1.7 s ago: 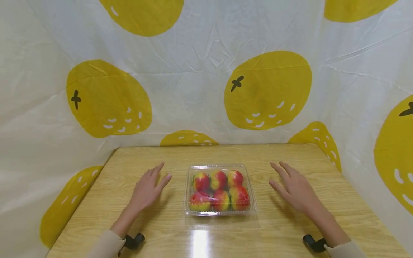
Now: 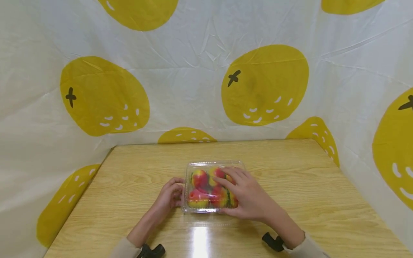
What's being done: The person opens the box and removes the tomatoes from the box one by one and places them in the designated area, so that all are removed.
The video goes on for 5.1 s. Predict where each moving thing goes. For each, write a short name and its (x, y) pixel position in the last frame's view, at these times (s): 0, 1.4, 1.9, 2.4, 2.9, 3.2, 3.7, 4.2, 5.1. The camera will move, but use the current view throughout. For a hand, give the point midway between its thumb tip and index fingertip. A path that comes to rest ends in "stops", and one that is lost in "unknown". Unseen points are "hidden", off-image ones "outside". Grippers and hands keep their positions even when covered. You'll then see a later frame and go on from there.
right hand: (220, 197) (212, 201) (211, 203) (212, 203) (211, 203) (211, 202) (211, 202) (211, 202) (215, 202)

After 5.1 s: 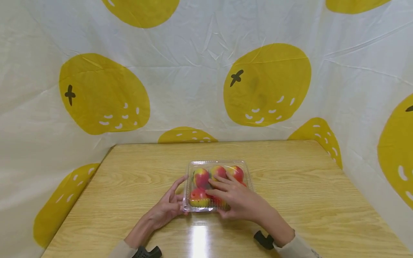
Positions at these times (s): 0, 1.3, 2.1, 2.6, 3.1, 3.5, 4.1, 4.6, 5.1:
right hand: (216, 204) (215, 203) (216, 202) (225, 198) (235, 193) stops

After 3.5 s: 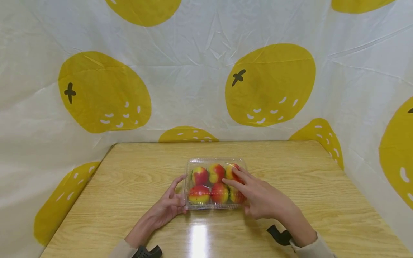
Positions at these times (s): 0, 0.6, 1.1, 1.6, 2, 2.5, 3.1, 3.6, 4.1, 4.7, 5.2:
right hand: (240, 195) (238, 195) (239, 196) (239, 194) (238, 191) (242, 188) (240, 189) (240, 186) (240, 180) (241, 172) (243, 160)

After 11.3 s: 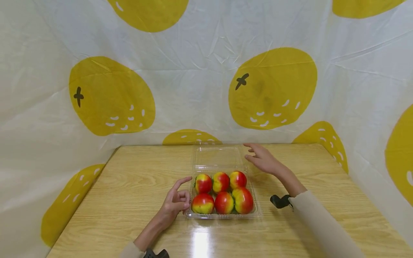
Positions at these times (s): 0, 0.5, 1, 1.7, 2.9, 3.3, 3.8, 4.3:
right hand: (249, 151) (246, 160) (241, 177) (243, 200) (243, 204) (244, 202) (245, 200) (245, 194)

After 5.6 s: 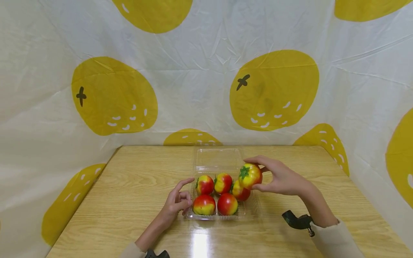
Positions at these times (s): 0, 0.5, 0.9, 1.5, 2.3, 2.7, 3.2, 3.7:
red and yellow tomato: (250, 176) (255, 170) (257, 166) (263, 161) (266, 158) (268, 156) stops
right hand: (252, 176) (258, 170) (262, 166) (268, 161) (271, 157) (273, 156) (275, 154) (277, 153)

